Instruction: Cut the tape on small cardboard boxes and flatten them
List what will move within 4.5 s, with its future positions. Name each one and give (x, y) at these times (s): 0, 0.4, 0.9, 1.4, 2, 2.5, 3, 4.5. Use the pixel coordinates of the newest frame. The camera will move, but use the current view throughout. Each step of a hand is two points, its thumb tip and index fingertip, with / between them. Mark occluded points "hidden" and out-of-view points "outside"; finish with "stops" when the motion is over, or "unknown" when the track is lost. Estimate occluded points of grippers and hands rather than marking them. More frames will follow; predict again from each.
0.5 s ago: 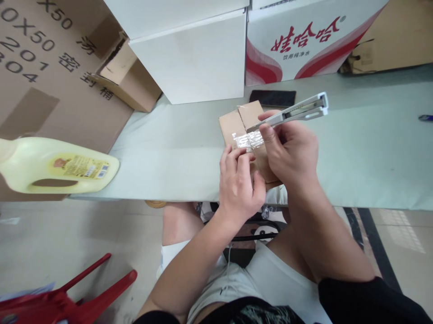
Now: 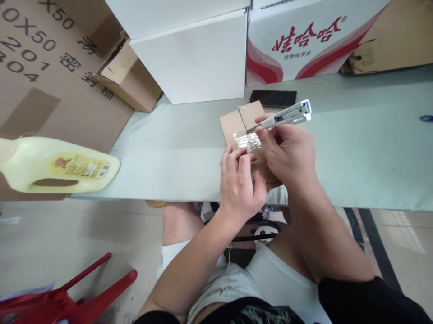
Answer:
white utility knife: (281, 118) (272, 124) (271, 121) (274, 121) (283, 118) (282, 117) (276, 114) (287, 107)
left hand: (255, 172)/(257, 161) (256, 171)/(257, 160) (256, 172)/(258, 160) (257, 172)/(260, 161) (258, 171)/(260, 161) (257, 171)/(260, 161) (257, 171)/(259, 160) (259, 173)/(266, 169)
right hand: (256, 127)/(252, 131) (252, 131)/(249, 131) (250, 131)/(255, 146) (252, 132)/(249, 135) (257, 128)/(253, 130) (257, 129)/(254, 130) (254, 132)/(253, 135) (262, 126)/(261, 135)

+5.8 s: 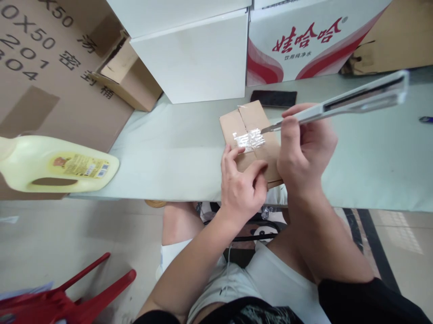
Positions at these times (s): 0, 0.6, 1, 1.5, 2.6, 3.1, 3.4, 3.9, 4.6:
white utility knife: (332, 106) (319, 102) (330, 95) (346, 96) (277, 136) (275, 131) stops
small taped cardboard box: (250, 144) (251, 144) (250, 145) (245, 137) (229, 120) (225, 121) (217, 118) (216, 117) (213, 119)
left hand: (258, 172)/(265, 165) (261, 171)/(262, 164) (274, 182)/(250, 157) (253, 172)/(234, 143) (203, 141)/(197, 134) (201, 143)/(199, 137) (192, 141)/(177, 132) (204, 147)/(179, 130) (202, 145)/(195, 141)
right hand: (289, 116)/(276, 123) (291, 103)/(281, 118) (298, 98)/(285, 111) (314, 95)/(293, 105) (277, 145)/(273, 133) (257, 144)/(258, 139) (247, 148)/(249, 141) (243, 151)/(246, 145) (244, 150)/(242, 133)

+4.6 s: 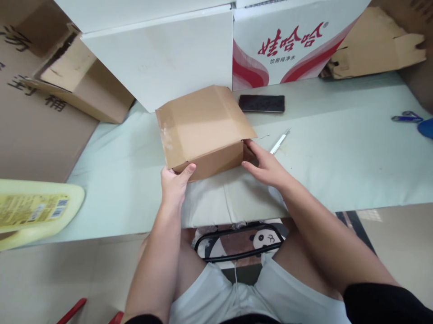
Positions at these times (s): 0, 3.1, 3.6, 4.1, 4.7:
small taped cardboard box: (204, 131) (222, 205) (205, 176) (194, 158) (190, 144)
right hand: (243, 164)/(238, 144) (247, 179)/(250, 159) (260, 141)/(252, 139) (256, 149)/(249, 143) (251, 151)/(250, 148)

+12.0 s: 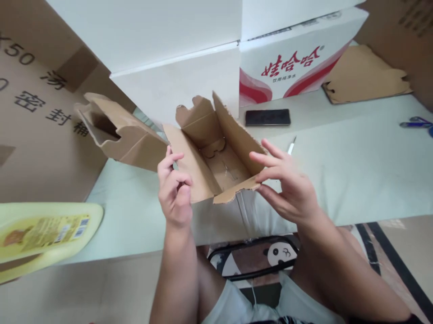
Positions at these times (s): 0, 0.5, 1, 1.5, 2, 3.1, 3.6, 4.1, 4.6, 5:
small cardboard box with torn flap: (215, 155) (217, 154) (212, 200) (218, 200) (226, 192) (226, 188) (229, 186) (210, 179) (211, 177) (229, 161)
left hand: (188, 183)/(195, 186) (180, 199)/(198, 204) unknown
right hand: (253, 185)/(256, 185) (253, 182)/(265, 154) (254, 209)/(234, 191) (240, 229)/(227, 198) (251, 210)/(233, 192) (248, 205)/(234, 189) (266, 196)/(245, 172) (253, 172)/(242, 170) (248, 187)/(240, 165) (264, 176)/(259, 153)

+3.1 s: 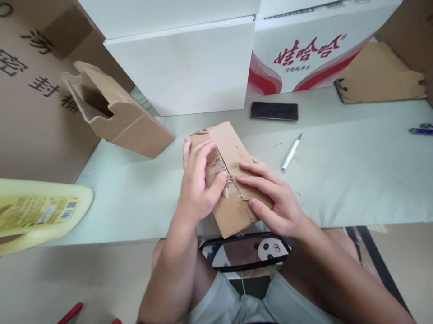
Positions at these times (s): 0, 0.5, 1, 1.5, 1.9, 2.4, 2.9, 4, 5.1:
small cardboard box with torn flap: (227, 180) (230, 178) (210, 170) (211, 168) (232, 151) (230, 146) (238, 142) (236, 152) (238, 149)
left hand: (226, 172)/(221, 146) (217, 166)/(222, 154) (190, 159)/(192, 147) (193, 163)/(195, 146) (195, 154)/(213, 147) (197, 153)/(203, 154) (211, 162)/(212, 159) unknown
right hand: (248, 200)/(235, 181) (270, 192)/(249, 164) (256, 166)/(243, 164) (250, 181)/(241, 158) (268, 170)/(264, 146) (263, 170)/(254, 151) (267, 173)/(257, 162) (250, 194)/(249, 174) (273, 165)/(276, 160)

